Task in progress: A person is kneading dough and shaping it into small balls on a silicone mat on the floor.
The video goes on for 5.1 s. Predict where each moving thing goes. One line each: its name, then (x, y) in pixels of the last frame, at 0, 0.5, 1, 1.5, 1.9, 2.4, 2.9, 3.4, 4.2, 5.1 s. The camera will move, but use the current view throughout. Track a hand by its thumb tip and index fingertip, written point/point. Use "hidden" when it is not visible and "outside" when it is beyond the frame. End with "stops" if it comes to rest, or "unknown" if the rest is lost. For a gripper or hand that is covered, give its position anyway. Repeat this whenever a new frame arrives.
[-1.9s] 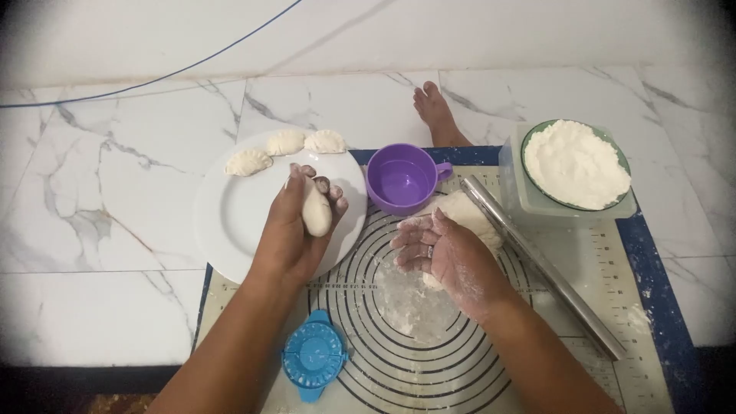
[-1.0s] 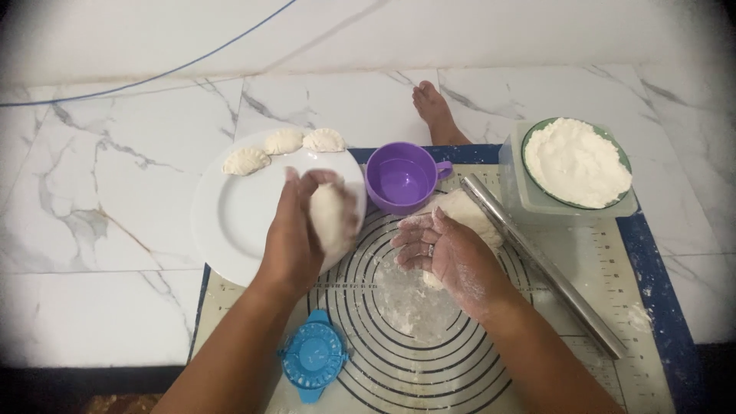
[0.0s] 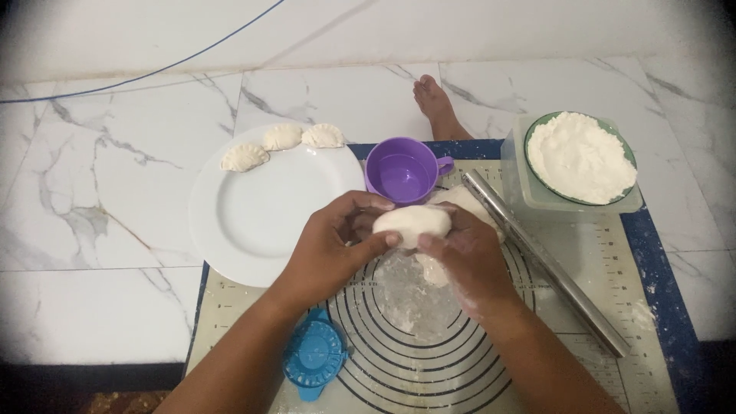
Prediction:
larger hand-sized dough piece: (412, 224) (412, 228) (415, 239) (434, 238) (468, 213) (471, 238) (485, 246) (486, 246) (488, 248) (431, 220)
small dough lump: hidden hidden hidden (392, 236) (400, 243) stops
left hand: (396, 242)/(387, 208) (400, 254)/(396, 214) (396, 257)/(399, 227) (393, 251)/(397, 223) (396, 259)/(414, 228) (396, 255)/(409, 227) (395, 253)/(407, 229) (394, 252)/(406, 229) (393, 252)/(404, 229) (379, 214)/(386, 205)
right hand: (417, 237)/(421, 212) (411, 244)/(416, 210) (408, 254)/(411, 223) (423, 247)/(420, 222) (483, 201)/(467, 185) (496, 196)/(480, 222) (508, 197)/(493, 236) (506, 200)/(493, 237) (507, 199)/(496, 239) (441, 231)/(430, 188)

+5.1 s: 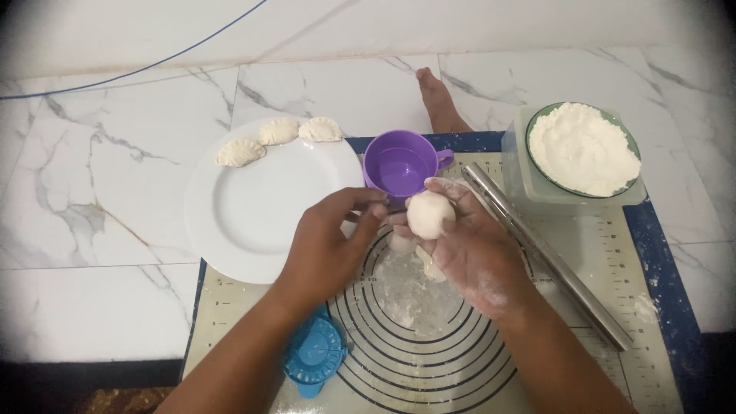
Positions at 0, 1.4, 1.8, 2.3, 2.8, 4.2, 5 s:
larger hand-sized dough piece: (430, 215) (393, 238) (392, 238) (391, 239) (392, 239) (406, 224) (407, 226)
left hand: (377, 210)/(384, 200) (401, 255)/(397, 208) (399, 254)/(396, 206) (399, 254)/(394, 210) (399, 251)/(393, 194) (404, 252)/(395, 201) (408, 250)/(397, 206)
right hand: (441, 226)/(429, 182) (391, 251)/(403, 215) (385, 254)/(401, 217) (386, 256)/(400, 216) (388, 253)/(404, 216) (411, 230)/(414, 218) (409, 232)/(416, 223)

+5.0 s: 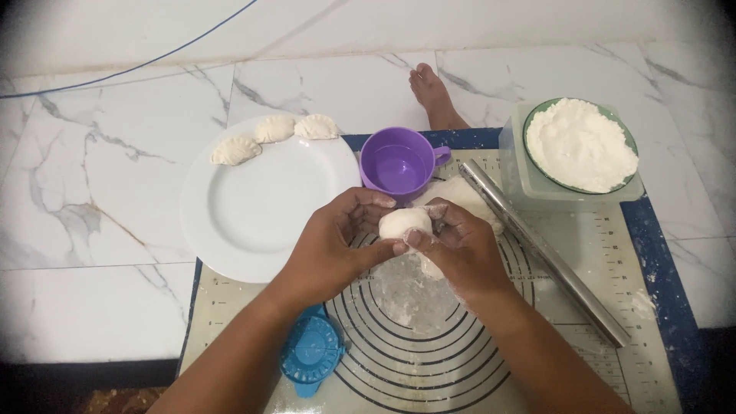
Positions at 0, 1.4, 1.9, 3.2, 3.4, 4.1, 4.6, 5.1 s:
left hand: (405, 250)/(395, 205) (403, 254)/(399, 209) (404, 255)/(396, 210) (401, 251)/(405, 216) (399, 255)/(396, 206) (400, 252)/(405, 208) (401, 250)/(397, 207) (401, 257)/(395, 207)
right hand: (407, 231)/(413, 222) (407, 233)/(410, 220) (417, 225)/(420, 218) (401, 236)/(403, 223) (411, 230)/(412, 222) (403, 231)/(404, 228) (421, 223)/(420, 224) (418, 230)/(417, 231)

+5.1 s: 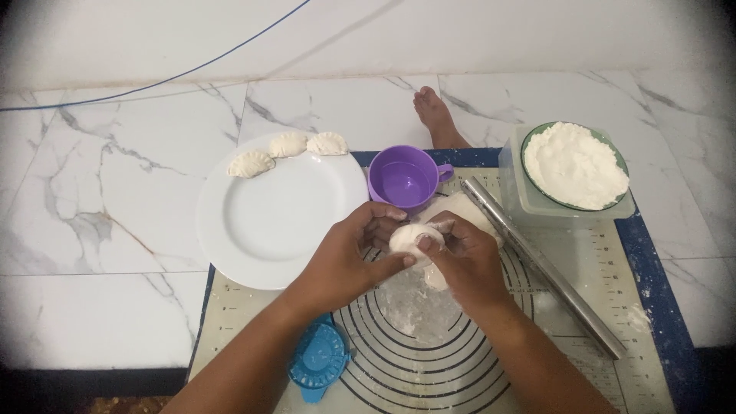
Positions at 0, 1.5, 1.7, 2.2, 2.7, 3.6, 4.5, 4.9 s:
right hand: (423, 239)/(421, 240) (411, 242)/(414, 236) (418, 237)/(423, 231) (422, 236)/(426, 226) (423, 235)/(427, 224) (418, 240)/(423, 235) stops

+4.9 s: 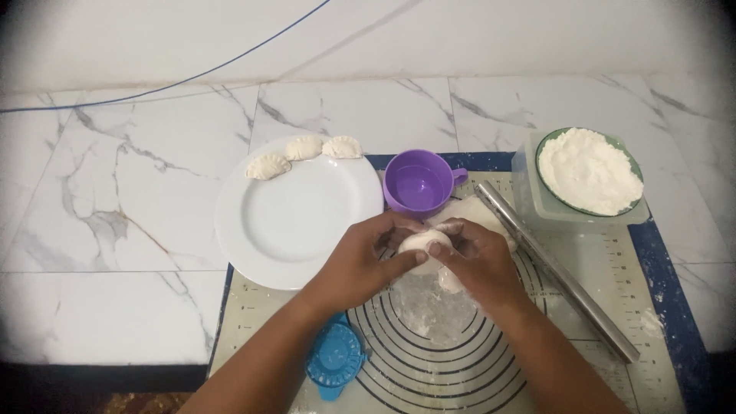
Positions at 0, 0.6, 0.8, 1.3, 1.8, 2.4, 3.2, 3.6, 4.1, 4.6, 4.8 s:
larger hand-sized dough piece: (424, 250) (425, 250) (425, 249) (425, 252) (428, 251) (439, 272) (434, 338) stops
steel rolling pin: (557, 270) (557, 270) (557, 270) (557, 270) (557, 270) (557, 270) (547, 269) (552, 266) (558, 259) (572, 263) (549, 288)
blue dumpling mold: (335, 355) (335, 355) (335, 355) (335, 355) (335, 355) (335, 355) (335, 355) (335, 355) (352, 354) (330, 347) (331, 352)
left hand: (418, 258)/(418, 231) (422, 268)/(415, 221) (419, 262)/(417, 231) (420, 260)/(420, 235) (420, 266)/(412, 212) (390, 216)/(382, 197) (388, 226)/(383, 201) (406, 323)/(400, 276) (369, 367)/(356, 319) (336, 376)/(338, 331) (339, 371)/(340, 322)
right hand: (430, 243)/(434, 238) (438, 243)/(437, 236) (431, 246)/(430, 233) (431, 244)/(431, 248) (428, 243)/(433, 241) (435, 250)/(435, 243) (560, 300)/(574, 261) (556, 296)/(568, 267) (567, 293)/(578, 265) (598, 303)/(584, 280) (582, 309)/(547, 297)

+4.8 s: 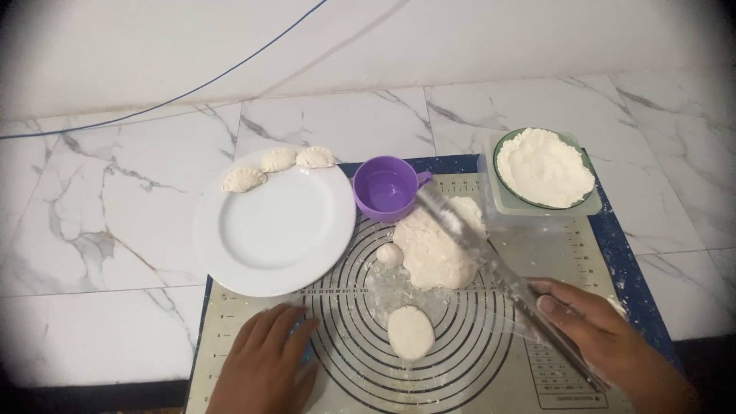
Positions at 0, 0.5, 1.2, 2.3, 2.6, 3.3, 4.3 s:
steel rolling pin: (509, 284) (514, 306) (518, 291) (533, 275) (528, 286) (550, 281) (561, 307)
blue dumpling mold: (301, 350) (298, 368) stops
left hand: (315, 370)/(316, 322) (448, 284)/(455, 251) (473, 244)/(466, 248) (515, 261)/(524, 245) (526, 266)/(521, 261) (522, 279)/(505, 290) (520, 341)/(477, 349)
right hand: (546, 304)/(516, 294) (545, 326)/(519, 308) (548, 318)/(530, 295) (530, 306)/(531, 311) (516, 322)/(559, 344) (573, 299)/(593, 294) (642, 307)/(636, 289)

